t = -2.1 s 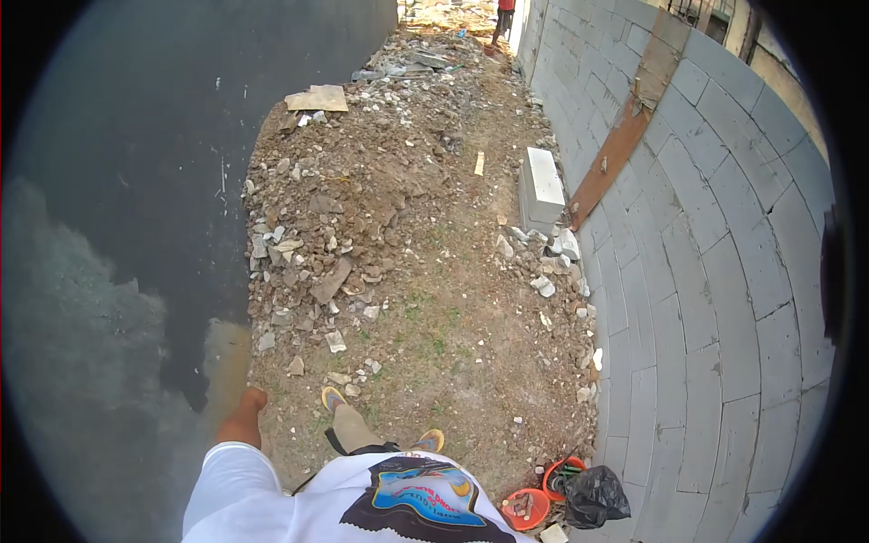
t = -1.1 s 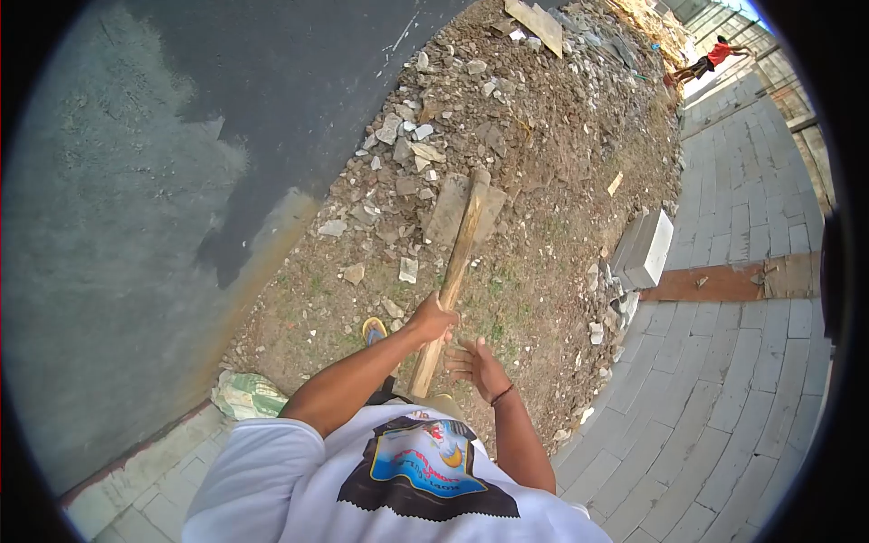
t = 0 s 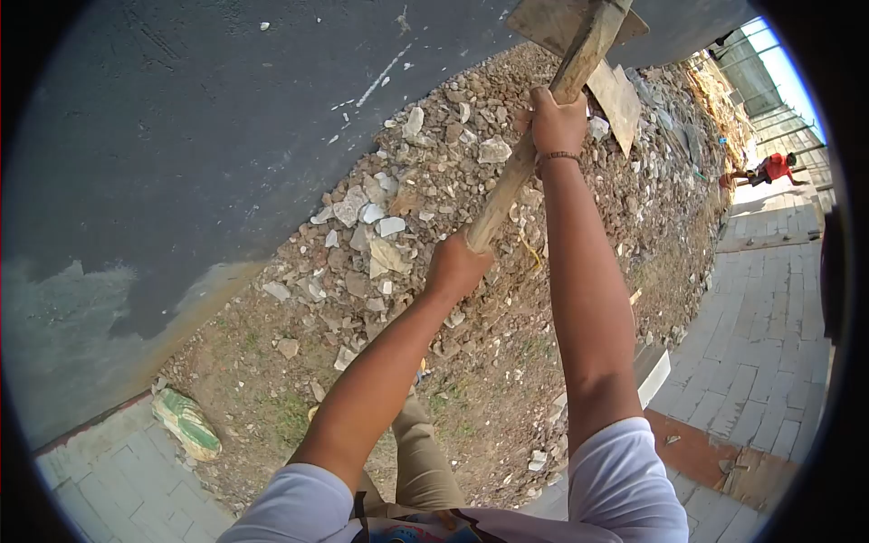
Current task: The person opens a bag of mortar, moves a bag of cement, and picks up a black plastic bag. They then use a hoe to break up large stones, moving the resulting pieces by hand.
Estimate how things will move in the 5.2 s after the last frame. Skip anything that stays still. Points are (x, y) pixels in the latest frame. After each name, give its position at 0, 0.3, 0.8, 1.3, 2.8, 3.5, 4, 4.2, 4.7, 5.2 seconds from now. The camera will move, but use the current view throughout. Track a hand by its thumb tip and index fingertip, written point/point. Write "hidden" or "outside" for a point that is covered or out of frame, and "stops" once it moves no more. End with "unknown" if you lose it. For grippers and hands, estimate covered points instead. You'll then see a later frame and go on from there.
wooden-handled hoe: (550, 109) (506, 159) (475, 166) (434, 265) (398, 280) (543, 188) (481, 271) (419, 309) (467, 306) (461, 273)
large rounded tan stone: hidden hidden hidden hidden (492, 184) (492, 184) (446, 246) (388, 294) (351, 358) (340, 396)
left hand: (486, 252)/(475, 238) (472, 273)/(465, 265) (461, 299)/(458, 295) (394, 381)/(390, 370) (399, 392)/(394, 387) (515, 288)/(506, 275) (441, 378)/(429, 366) (421, 405)/(410, 393) (360, 386)/(345, 384) (328, 404)/(313, 410)
right hand: (530, 91)/(543, 96) (491, 151)/(511, 151) (455, 164)/(477, 158) (412, 268)/(416, 270) (382, 313)/(401, 299) (521, 199)/(543, 185) (450, 303)/(460, 295) (406, 349)/(417, 338) (463, 325)/(470, 319) (464, 288)/(473, 290)

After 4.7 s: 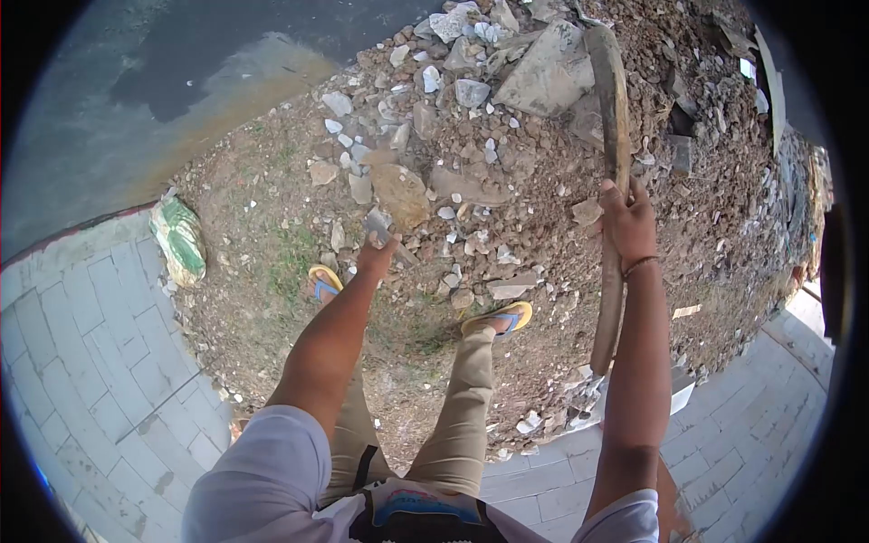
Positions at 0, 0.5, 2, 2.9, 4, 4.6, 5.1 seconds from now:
wooden-handled hoe: (616, 156) (617, 115) (563, 69) (581, 97) (567, 116) (521, 221) (688, 105)
large rounded tan stone: (399, 194) (361, 245) (379, 254) (264, 276) (152, 253) stops
left hand: (396, 233)/(375, 226) (343, 250)/(321, 253) (372, 278)/(360, 246) (270, 286)/(244, 269) (361, 307)/(369, 305) (436, 364)/(427, 351) (603, 229)/(588, 206)
right hand: (604, 179)/(609, 180) (618, 134)/(623, 148) (610, 105)/(614, 116) (574, 123)/(592, 128) (545, 144)/(575, 139) (482, 246)/(485, 251) (651, 105)/(657, 120)

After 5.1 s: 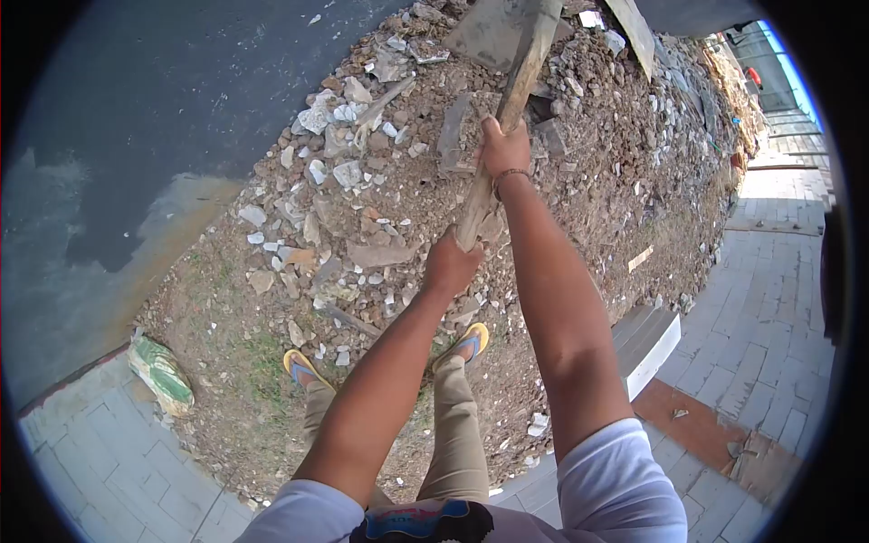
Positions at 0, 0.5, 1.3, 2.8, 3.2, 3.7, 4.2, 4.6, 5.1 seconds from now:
wooden-handled hoe: (513, 106) (411, 252) (422, 261) (440, 334) (457, 213) (452, 365) (467, 234) (419, 305) (466, 320)
square block with an orange face: (464, 133) (430, 268) (446, 376) stops
angular pale grey stone: hidden hidden hidden (443, 235) (443, 235) (413, 337) (396, 358) stops
left hand: (479, 250)/(462, 237) (367, 364)/(356, 347) (429, 359)/(423, 353) (432, 437)/(423, 430) (434, 336)/(424, 325) (423, 452)/(414, 445) (434, 347)/(426, 337) (428, 414)/(422, 410) (440, 416)/(433, 409)
right hand: (479, 127)/(493, 134) (389, 262)/(389, 270) (404, 282)/(415, 273) (413, 387)/(418, 380) (434, 243)/(445, 239) (427, 393)/(431, 391) (428, 264)/(440, 262) (402, 340)/(411, 331) (433, 358)/(439, 357)

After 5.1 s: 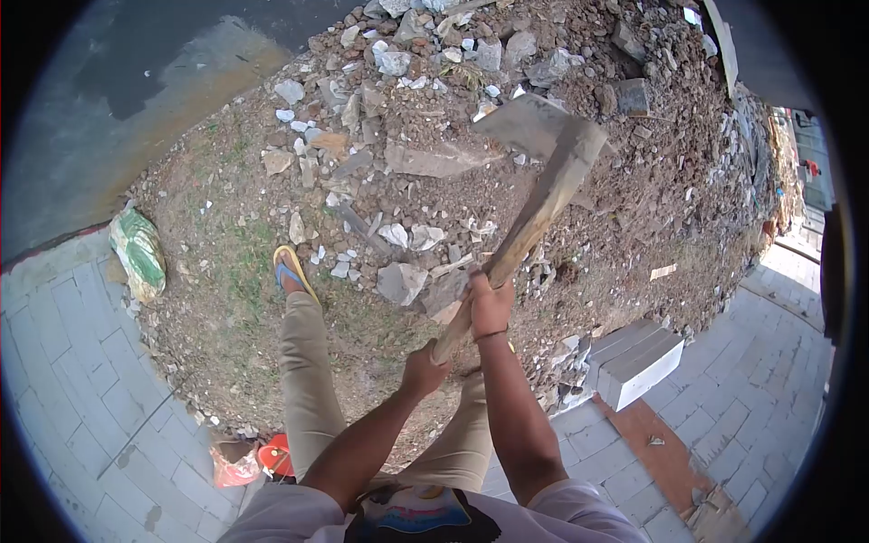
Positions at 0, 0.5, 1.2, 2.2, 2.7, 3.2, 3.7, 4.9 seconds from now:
wooden-handled hoe: (523, 233) (463, 198) (456, 278) (460, 265) (446, 297) stops
long flat concrete slab: (434, 159) (434, 159) (434, 159) (484, 202) (503, 221) (504, 273) (331, 484) outside
left hand: (450, 353)/(442, 342) (446, 331)/(439, 326) (370, 213)/(363, 216) (434, 175)/(439, 182) (469, 182)/(463, 183) (509, 220)/(471, 187) (302, 444)/(337, 397) outside
right hand: (473, 266)/(480, 268) (440, 225)/(452, 220) (440, 291)/(446, 302) (447, 296)/(450, 301) (473, 334)/(481, 322) (377, 539)/(376, 541) (288, 515)/(288, 509) (260, 532)/(259, 528)

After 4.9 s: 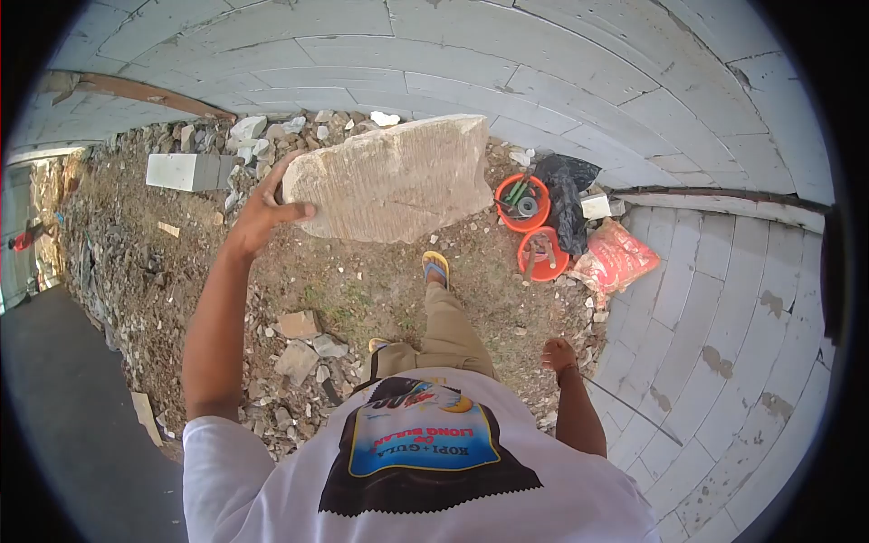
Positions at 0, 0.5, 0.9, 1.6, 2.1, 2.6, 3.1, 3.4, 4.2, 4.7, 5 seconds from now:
wooden-handled hoe: (297, 364) (297, 364) (297, 364) (297, 364) (297, 364) (297, 364) (297, 364) (296, 374) (250, 383) (256, 368) (250, 335)
long flat concrete slab: (391, 179) (426, 143) (426, 143) (426, 143) (426, 143) (426, 143) hidden hidden hidden hidden hidden
left hand: (317, 198)/(301, 155) (314, 267)/(320, 271) (321, 352)/(318, 354) (313, 264)/(315, 262) (325, 292)/(332, 292) (300, 358)/(313, 356) (298, 402)/(311, 399) (284, 389)/(295, 385) (271, 393)/(277, 398) (258, 359)/(264, 359) (265, 343)/(271, 344)
right hand: (548, 337)/(545, 337) (541, 283)/(538, 283) (496, 271)/(494, 268) (497, 220)/(496, 224) (448, 176)/(450, 178) (341, 236)/(356, 232) (288, 233)/(287, 237) (218, 263)/(222, 259) (254, 429)/(254, 426) (258, 388)/(255, 384) (254, 364)/(255, 363)

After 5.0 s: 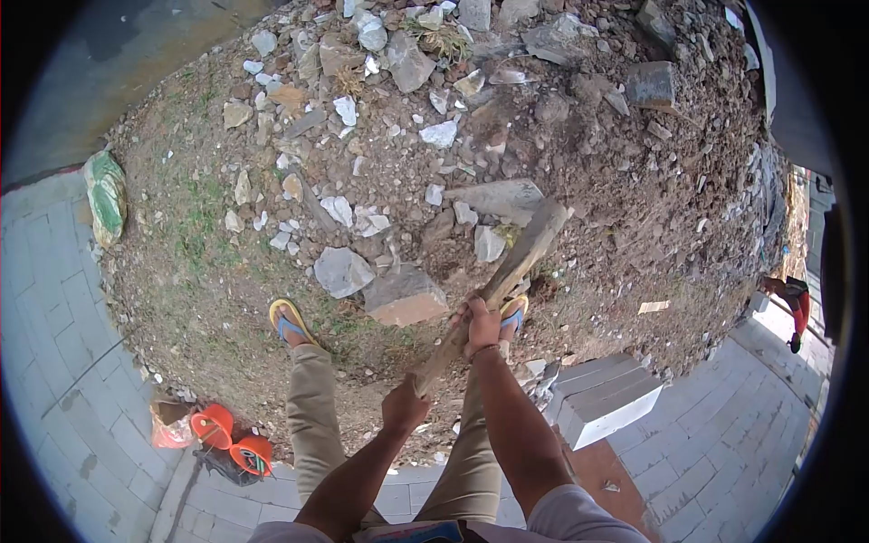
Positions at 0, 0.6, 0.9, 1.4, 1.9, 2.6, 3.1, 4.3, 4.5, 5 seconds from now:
wooden-handled hoe: (502, 278) outside (476, 14) (459, 208) outside (396, 70) outside (378, 113) (356, 131) (336, 165)
left hand: (425, 390)/(415, 379) (508, 97)/(485, 67) (428, 141)/(419, 141) (435, 374)/(424, 362) (438, 44)/(427, 39) (382, 202)/(375, 197) (372, 42)/(365, 39) (234, 208)/(242, 200) (228, 229)/(233, 219) (223, 312)/(219, 297)

